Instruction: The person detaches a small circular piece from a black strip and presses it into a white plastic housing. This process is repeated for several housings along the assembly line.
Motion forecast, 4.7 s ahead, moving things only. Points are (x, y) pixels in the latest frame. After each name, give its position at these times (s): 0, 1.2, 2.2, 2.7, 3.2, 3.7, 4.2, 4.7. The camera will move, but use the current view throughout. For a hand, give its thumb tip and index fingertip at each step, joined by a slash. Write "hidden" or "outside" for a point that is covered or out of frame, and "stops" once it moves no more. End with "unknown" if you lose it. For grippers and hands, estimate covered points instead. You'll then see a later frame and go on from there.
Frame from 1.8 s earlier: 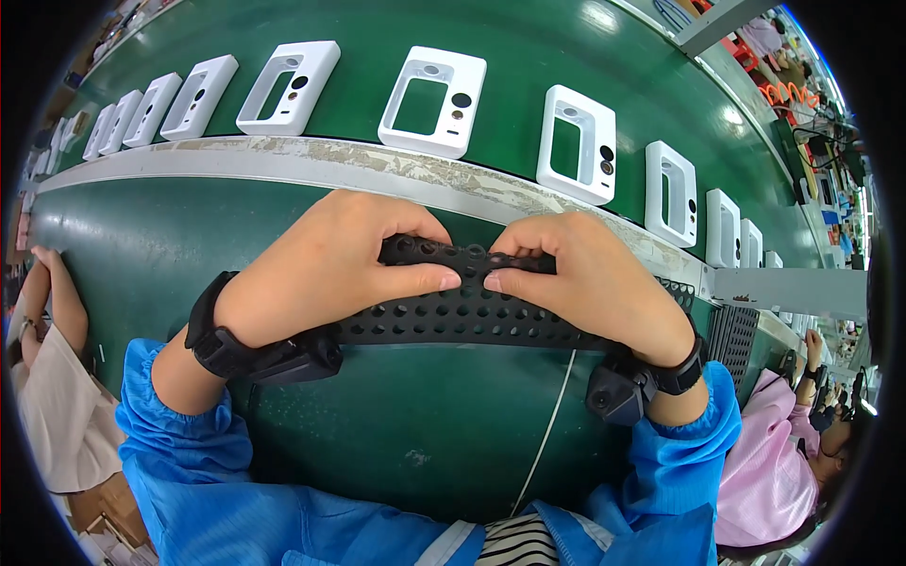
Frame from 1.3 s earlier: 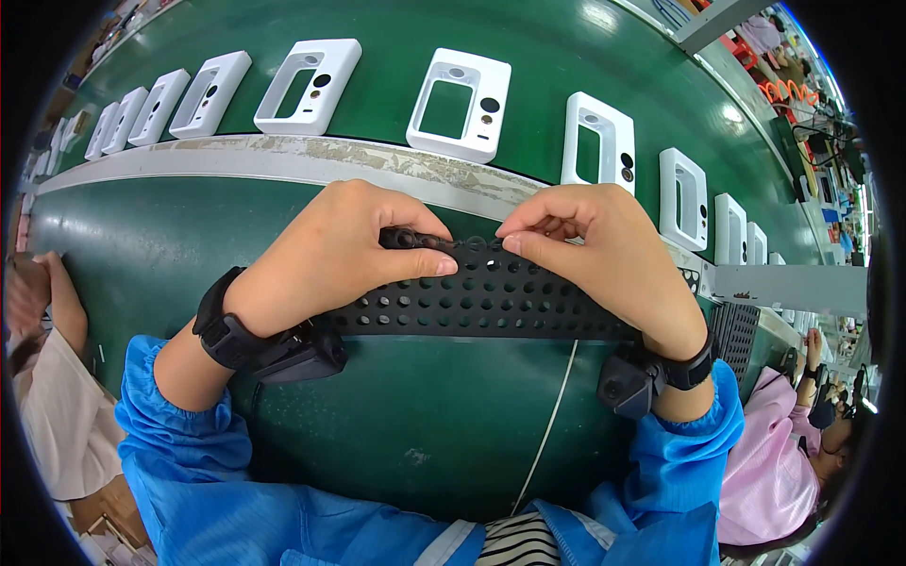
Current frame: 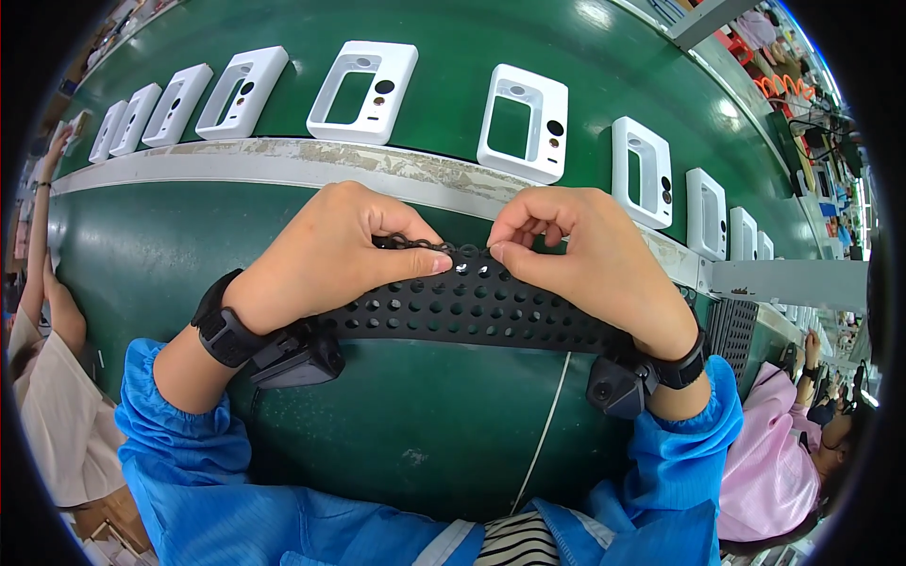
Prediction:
black perforated strip: (495, 300) (507, 302) (492, 291) (499, 291) (501, 295) (495, 300) (491, 302) (518, 304)
small black ring: (488, 252) (624, 93) (515, 129) (546, 138) (669, 209) stops
small black ring: hidden hidden hidden hidden hidden (463, 251) (464, 259) (638, 174)
right hand: (502, 256)/(504, 248) (632, 86)/(620, 90) (524, 122)/(525, 121) (550, 127)/(551, 118) (508, 257)/(501, 228) (484, 250)/(483, 239) (496, 263)/(494, 248) (644, 186)/(650, 177)

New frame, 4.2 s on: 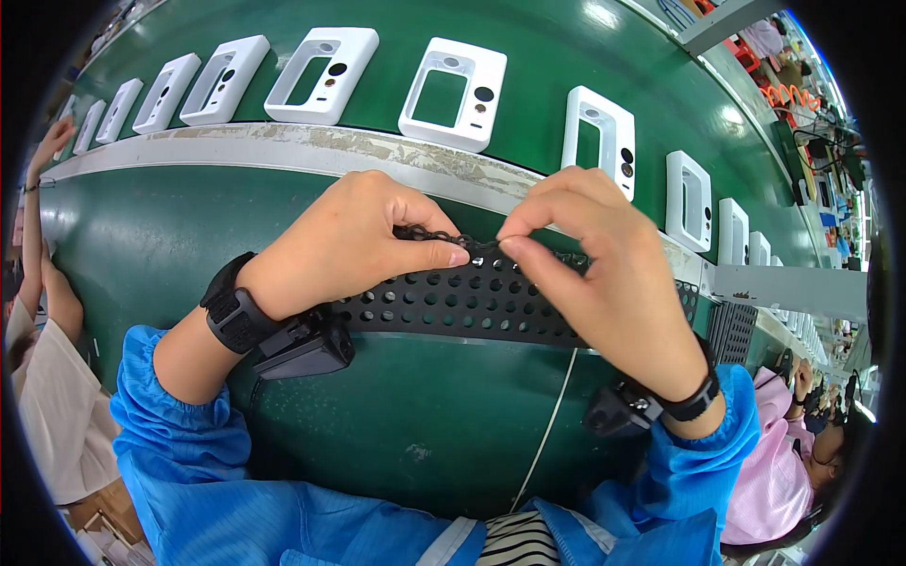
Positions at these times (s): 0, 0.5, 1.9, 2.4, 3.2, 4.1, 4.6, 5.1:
black perforated strip: (512, 294) (540, 297) (523, 295) (491, 301) (540, 289) (558, 286) (561, 295) (565, 303)
small black ring: (494, 243) (662, 164) (453, 100) (456, 98) (691, 210) stops
small black ring: hidden hidden hidden hidden hidden hidden (524, 238) (547, 214)
left hand: (451, 262)/(446, 251) (465, 259)/(458, 248) (466, 260)/(459, 249) (436, 261)/(431, 250) (450, 254)/(454, 220) (453, 239)/(453, 223) (455, 248)/(451, 244) (464, 251)/(455, 249)
right hand: (523, 251)/(522, 235) (669, 174)/(673, 167) (460, 91)/(465, 91) (471, 95)/(477, 93) (512, 266)/(519, 252) (540, 266)/(551, 254) (536, 246)/(534, 232) (562, 215)/(565, 210)

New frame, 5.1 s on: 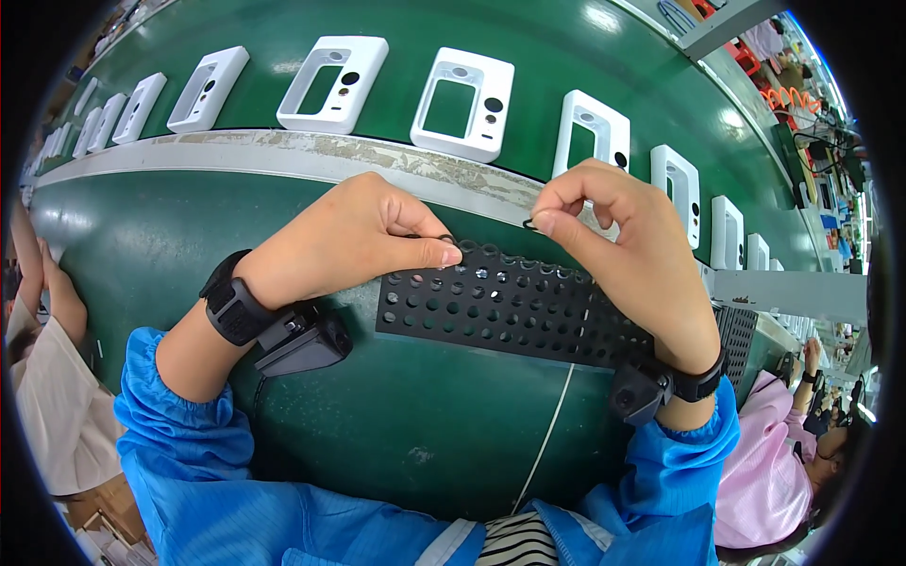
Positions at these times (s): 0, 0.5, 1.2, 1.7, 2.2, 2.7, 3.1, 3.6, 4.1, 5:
black perforated strip: (549, 311) (535, 309) (554, 326) (557, 328) (513, 318) (507, 314) (520, 306) (520, 302) (524, 294) (534, 285)
small black ring: (529, 224) hidden hidden hidden (457, 119) (470, 127) (508, 131) (534, 138) (645, 187) (645, 187)
left hand: (449, 259)/(442, 257) (437, 260)/(430, 258) (426, 258)/(421, 259) (435, 260)/(430, 259) (422, 266)/(419, 259) (426, 269)/(420, 263) (438, 262)/(433, 259) (436, 258)/(431, 255) (433, 257)/(434, 247) (435, 237)/(438, 234)
right hand: (545, 225)/(548, 219) (495, 322)/(489, 302) outside/(479, 564) (473, 542)/(470, 507) (518, 122)/(527, 122) (487, 120)/(492, 121) (521, 126)/(524, 128) (563, 160)/(555, 139) (482, 266)/(479, 244) (498, 234)/(502, 225)

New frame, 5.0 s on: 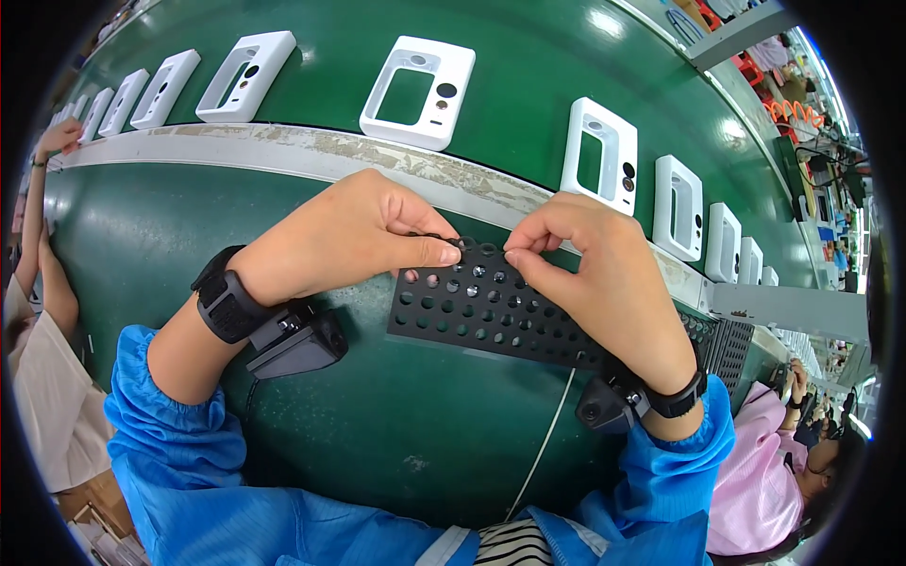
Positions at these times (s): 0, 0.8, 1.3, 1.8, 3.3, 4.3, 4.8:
black perforated strip: (555, 314) (556, 307) (554, 323) (556, 317) (543, 301) (565, 295) (558, 294)
small black ring: (504, 252) (507, 245) (502, 257) (497, 252) (478, 239) (487, 120) (513, 128)
left hand: (452, 258)/(454, 254) (456, 254)/(459, 246) (451, 267)/(454, 258) (447, 264)/(451, 255) (437, 244)/(442, 244) (461, 250)/(457, 256) (455, 248)/(455, 252)
right hand: (521, 259)/(525, 248) (526, 251)/(530, 241) (523, 262)/(526, 252) (519, 256)/(522, 247) (501, 249)/(505, 239) (492, 113)/(493, 112) (518, 118)/(518, 118)

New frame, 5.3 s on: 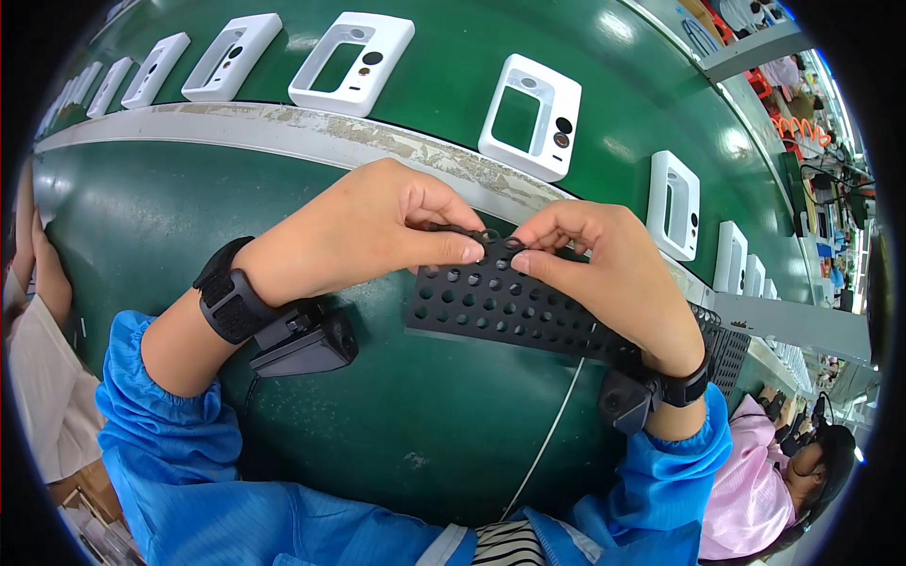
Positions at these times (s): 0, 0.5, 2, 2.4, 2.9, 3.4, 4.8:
small black ring: hidden hidden (517, 229) (508, 242) (485, 265) (476, 283) (490, 109)
left hand: (475, 251)/(479, 238) (464, 251)/(480, 225) (469, 234)/(458, 244) (467, 233)/(462, 244) (465, 232)/(461, 239) (468, 237)/(467, 241) (485, 243)/(474, 251)
right hand: (522, 262)/(520, 244) (521, 249)/(517, 223) (538, 237)/(538, 229) (535, 247)/(537, 234) (509, 270)/(508, 255) (495, 290)/(494, 275) (493, 103)/(496, 98)

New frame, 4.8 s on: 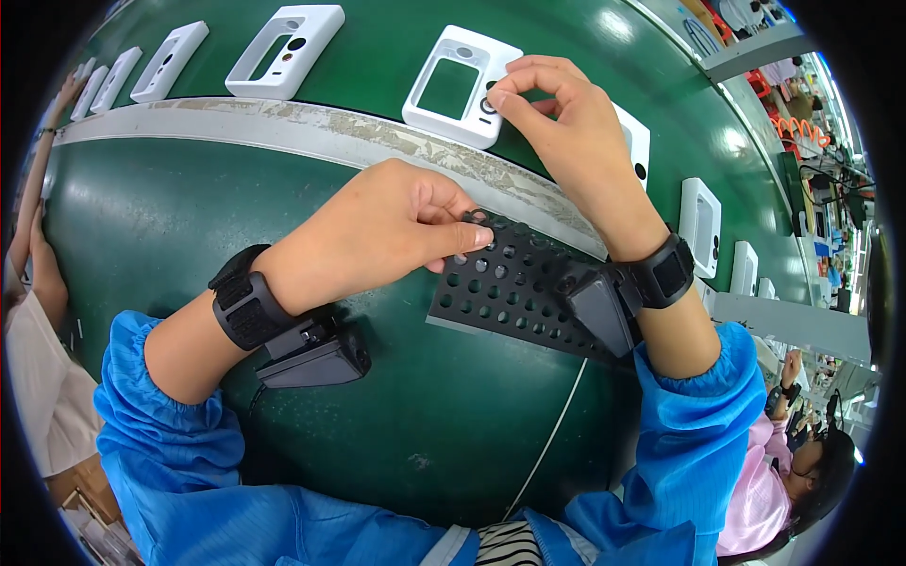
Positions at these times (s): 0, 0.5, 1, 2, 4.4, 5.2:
small black ring: (488, 105) (516, 116) (544, 129) (598, 155) (681, 219) (681, 219)
small black ring: hidden hidden hidden hidden (507, 228) (508, 352)
right hand: (491, 99)/(495, 93) (523, 107)/(525, 110) (550, 121)/(548, 122) (626, 183)/(608, 156) (531, 234)/(533, 225) (533, 325)/(535, 314)

